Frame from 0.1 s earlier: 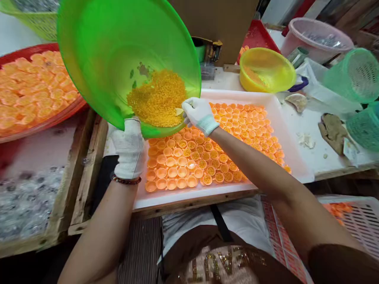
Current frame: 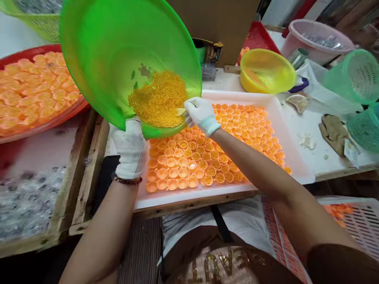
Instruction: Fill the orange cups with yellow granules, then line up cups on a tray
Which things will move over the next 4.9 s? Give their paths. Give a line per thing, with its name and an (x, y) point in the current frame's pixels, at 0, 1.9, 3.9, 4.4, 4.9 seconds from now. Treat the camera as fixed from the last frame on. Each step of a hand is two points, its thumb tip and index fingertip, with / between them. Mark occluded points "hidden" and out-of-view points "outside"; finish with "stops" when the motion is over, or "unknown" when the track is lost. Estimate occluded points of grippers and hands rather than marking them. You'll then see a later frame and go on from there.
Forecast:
green plastic basin with yellow granules: (130, 60) (124, 59) (118, 56) (95, 60) (104, 47)
small cream plastic spoon: (182, 111) (196, 130) (177, 107) (183, 131) (168, 106)
left hand: (138, 119)/(132, 117) (138, 117)/(126, 112) (135, 114)/(124, 109) (125, 115)/(108, 108) (129, 116)/(116, 108)
right hand: (185, 102)/(185, 106) (201, 126)/(200, 130) (178, 98)/(179, 101) (188, 127)/(188, 133) (171, 96)/(170, 99)

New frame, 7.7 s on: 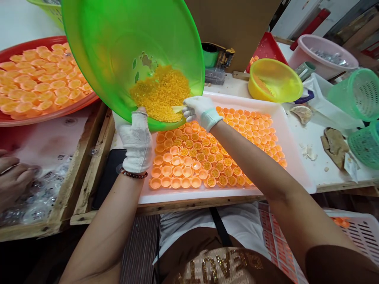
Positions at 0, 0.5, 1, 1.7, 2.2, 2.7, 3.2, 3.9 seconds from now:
green plastic basin with yellow granules: (133, 54) (134, 62) (139, 61) (143, 58) (143, 65) (143, 72) (142, 62) (146, 79)
small cream plastic spoon: (180, 109) (188, 113) (185, 105) (199, 104) (189, 109) (195, 154) (193, 107) (202, 141)
right hand: (183, 102)/(185, 103) (198, 107)/(200, 109) (190, 99)/(192, 101) (201, 97)/(202, 101) (197, 103)/(199, 105) (199, 151)/(200, 155) (193, 101)/(194, 107) (210, 130)/(211, 134)

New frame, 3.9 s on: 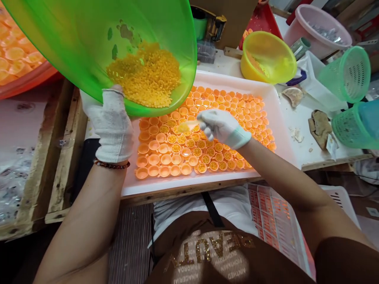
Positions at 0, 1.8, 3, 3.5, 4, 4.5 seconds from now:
green plastic basin with yellow granules: (110, 43) (121, 51) (107, 37) (108, 39) (104, 17) (113, 47)
small cream plastic spoon: (189, 125) (198, 155) (184, 129) (181, 125) (169, 89) (192, 146)
right hand: (198, 113)/(199, 118) (206, 155)/(204, 157) (190, 116)/(191, 121) (189, 124)/(187, 128) (172, 82)/(175, 82) (197, 133)/(197, 138)

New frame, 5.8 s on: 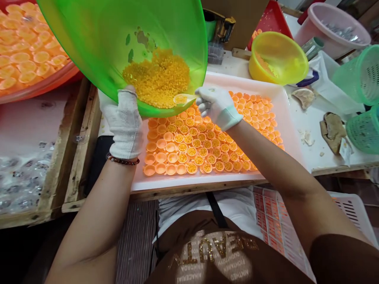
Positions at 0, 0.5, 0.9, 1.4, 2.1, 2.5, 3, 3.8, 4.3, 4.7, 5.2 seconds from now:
green plastic basin with yellow granules: (126, 43) (130, 54) (125, 41) (122, 32) (127, 44) (127, 24) (124, 34) (125, 36) (125, 25) (125, 34) (125, 35)
small cream plastic spoon: (186, 98) (185, 163) (190, 101) (183, 90) (178, 148) (185, 89) (182, 98) (189, 106) (182, 88) (179, 128) (185, 111)
right hand: (195, 91)/(197, 95) (191, 160)/(191, 165) (196, 91)/(197, 98) (188, 81)/(190, 85) (184, 140)/(185, 145) (185, 77)/(187, 81) (192, 91)/(193, 94) (196, 96)/(197, 102) (186, 79)/(188, 82) (186, 116)/(186, 121) (192, 99)/(191, 105)

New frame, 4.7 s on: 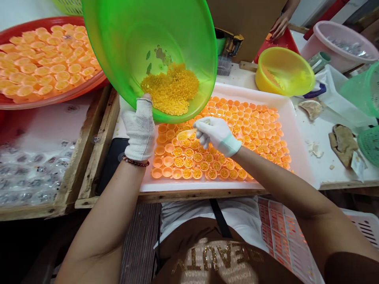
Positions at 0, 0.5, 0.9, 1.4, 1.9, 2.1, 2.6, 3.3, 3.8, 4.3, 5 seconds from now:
green plastic basin with yellow granules: (149, 51) (149, 52) (150, 51) (151, 50) (151, 53) (151, 47) (148, 50) (152, 56) (154, 41) (153, 54) (152, 54)
small cream plastic spoon: (188, 133) (195, 118) (188, 99) (186, 128) (181, 134) (198, 97) (192, 99) (162, 146) (186, 100) (188, 102) (191, 105)
right hand: (195, 123)/(195, 127) (203, 108)/(201, 113) (189, 91)/(190, 91) (193, 117)/(195, 121) (188, 127)/(187, 131) (202, 86)/(203, 91) (202, 93)/(203, 95) (168, 142)/(169, 148) (188, 92)/(191, 93) unknown

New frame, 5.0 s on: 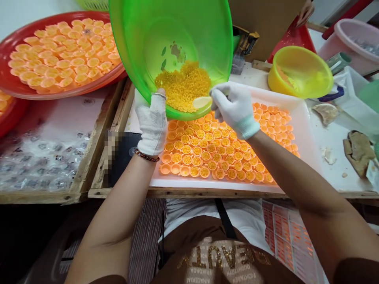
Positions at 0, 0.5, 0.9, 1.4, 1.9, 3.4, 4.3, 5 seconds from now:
green plastic basin with yellow granules: (171, 49) (169, 44) (173, 51) (173, 51) (172, 41) (169, 47) (172, 56) (172, 55)
small cream plastic spoon: (204, 102) (204, 94) (178, 143) (198, 108) (201, 95) (202, 96) (206, 101) (198, 119)
right hand: (211, 93)/(209, 99) (211, 88)/(213, 90) (185, 134)/(185, 137) (206, 105)/(201, 111) (209, 89)/(210, 91) (209, 89)/(212, 92) (209, 103)/(207, 107) (206, 110)/(207, 114)

